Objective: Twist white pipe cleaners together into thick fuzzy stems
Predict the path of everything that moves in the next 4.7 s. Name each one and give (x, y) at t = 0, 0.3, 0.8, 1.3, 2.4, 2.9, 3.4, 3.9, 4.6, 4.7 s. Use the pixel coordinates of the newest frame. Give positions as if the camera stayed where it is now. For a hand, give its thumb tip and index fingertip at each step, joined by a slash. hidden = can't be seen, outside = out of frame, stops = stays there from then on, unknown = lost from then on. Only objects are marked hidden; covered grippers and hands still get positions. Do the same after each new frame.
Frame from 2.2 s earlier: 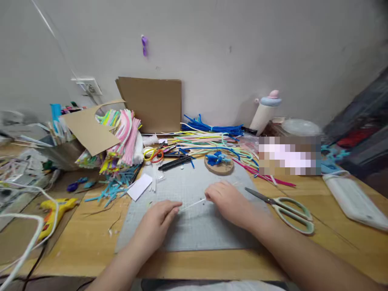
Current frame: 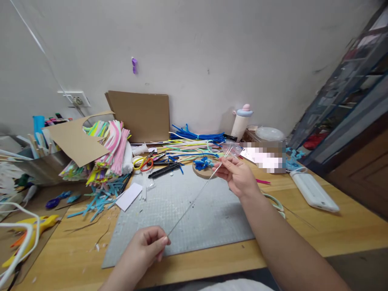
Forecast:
thin white floral wires: (195, 200) (193, 203) (191, 204) (190, 177) (221, 250) (167, 232) (163, 216) (155, 224) (156, 274) (157, 279)
white pipe cleaner: hidden hidden hidden hidden hidden hidden (190, 140) (194, 122) (228, 198) (231, 198)
left hand: (174, 237)/(168, 247) (166, 242)/(165, 249) (176, 229)/(173, 236) (199, 201)/(195, 200) (225, 251)/(224, 270) (188, 201)/(192, 198) (179, 195)/(185, 197) (177, 196)/(183, 196) (193, 218)/(195, 214) (194, 222)/(198, 218)
right hand: (222, 159)/(222, 161) (228, 161)/(232, 159) (240, 206)/(239, 195) (204, 227)/(200, 226) (230, 254)/(231, 256) (212, 146)/(208, 138) (187, 140)/(187, 137) (183, 117)/(180, 121) (226, 199)/(208, 197) (226, 200)/(209, 198)

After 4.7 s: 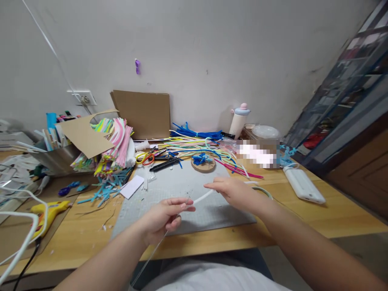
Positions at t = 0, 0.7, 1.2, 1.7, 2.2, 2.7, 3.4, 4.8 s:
thin white floral wires: (156, 248) (161, 222) (160, 210) (162, 211) (165, 221) (157, 228) (142, 239) (127, 246)
white pipe cleaner: (223, 188) (223, 184) (219, 207) (220, 208) (221, 210) (232, 210) (215, 208) (213, 206)
left hand: (189, 205)/(193, 203) (189, 185)/(193, 184) (195, 187)/(198, 189) (196, 188)/(199, 191) (199, 189)/(198, 194) (191, 199)/(188, 203) (188, 210)/(188, 215) (191, 214)/(190, 225)
right hand: (219, 188)/(204, 187) (200, 172)/(202, 176) (201, 176)/(200, 181) (202, 178)/(203, 182) (195, 185)/(198, 190) (198, 192)/(197, 198) (194, 206)/(194, 208) (198, 205)/(196, 210)

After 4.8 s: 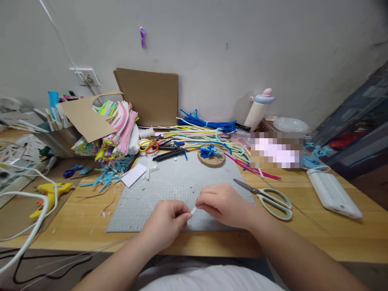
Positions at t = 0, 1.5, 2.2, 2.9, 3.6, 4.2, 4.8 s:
thin white floral wires: (118, 242) (93, 287) (93, 288) (97, 282) outside (105, 286) (94, 281)
white pipe cleaner: (218, 209) (237, 241) (240, 245) (235, 243) (227, 251) (232, 244) (244, 228)
left hand: (192, 214)/(190, 225) (181, 227)/(184, 233) (188, 242)/(188, 250) (185, 239)/(187, 250) (188, 244)/(189, 256) (188, 227)/(187, 236) (184, 231)/(187, 238)
right hand: (201, 205)/(199, 210) (200, 242)/(197, 246) (202, 246)/(196, 252) (200, 244)/(203, 255) (203, 243)/(194, 241) (207, 242)/(203, 247) (205, 242)/(205, 251)

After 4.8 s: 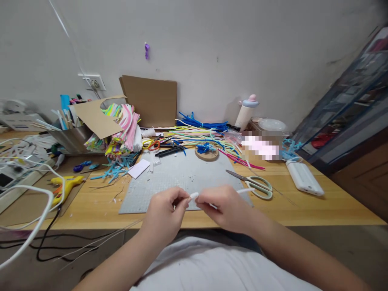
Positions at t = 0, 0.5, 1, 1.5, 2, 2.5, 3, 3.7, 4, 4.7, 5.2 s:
thin white floral wires: (124, 229) (124, 219) (150, 179) (152, 179) (151, 186) (150, 189) (149, 181) (149, 182) (151, 175) (151, 186) (149, 191)
white pipe cleaner: (230, 193) (214, 192) (220, 175) (222, 165) (220, 168) (216, 169) (210, 174) (211, 169) (210, 175) (211, 169) (212, 176)
left hand: (187, 199)/(189, 204) (191, 194)/(194, 198) (202, 178)/(205, 181) (195, 168)/(198, 170) (198, 172)/(200, 174) (195, 171)/(198, 173) (199, 175)/(203, 180) (194, 170)/(197, 173) (200, 174)/(202, 179) (193, 166)/(196, 169) (196, 174)/(197, 178)
right hand: (202, 205)/(203, 212) (198, 197)/(201, 204) (207, 172)/(209, 176) (205, 170)/(205, 174) (204, 171)/(202, 172) (203, 172)/(203, 172) (205, 172)/(204, 172) (203, 173)/(200, 174) (204, 169)/(203, 170) (208, 173)/(204, 174) (217, 183)/(211, 182)

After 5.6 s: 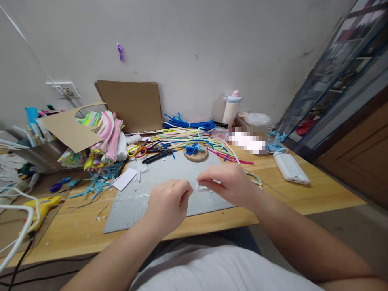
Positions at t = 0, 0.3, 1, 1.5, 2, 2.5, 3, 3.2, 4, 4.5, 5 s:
thin white floral wires: (132, 199) (127, 202) (125, 200) (128, 198) (130, 194) (129, 197) (129, 196) (130, 197) (128, 210) (126, 216) (128, 201)
white pipe cleaner: (205, 186) (196, 181) (197, 184) (203, 192) (198, 191) (197, 185) (202, 201) (200, 204) (201, 188) (198, 176) (202, 196)
left hand: (186, 192)/(189, 197) (182, 185)/(184, 189) (183, 187)/(186, 192) (189, 195)/(192, 200) (187, 193)/(189, 198) (183, 187)/(186, 190) (185, 193)/(191, 196) (187, 194)/(190, 199) (179, 195)/(181, 199) (176, 188)/(177, 192) (173, 198)/(178, 205)
right hand: (203, 182)/(198, 183) (195, 191)/(193, 193) (197, 194)/(192, 197) (201, 183)/(194, 184) (199, 188)/(194, 190) (192, 199)/(191, 203) (196, 193)/(193, 195) (195, 196)/(195, 204) (202, 190)/(198, 186) (199, 193)/(193, 191) (201, 188)/(197, 190)

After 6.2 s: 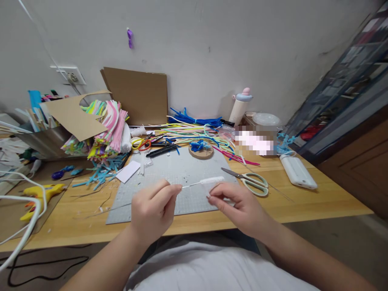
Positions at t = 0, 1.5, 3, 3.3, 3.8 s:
thin white floral wires: (129, 205) (135, 211) (127, 202) stops
white pipe cleaner: (211, 181) (211, 180) (210, 188) (204, 188) (203, 180)
right hand: (211, 199)/(210, 205) (205, 189)/(204, 187) (201, 191)/(199, 193) (207, 199)/(202, 199) (201, 202)/(197, 201)

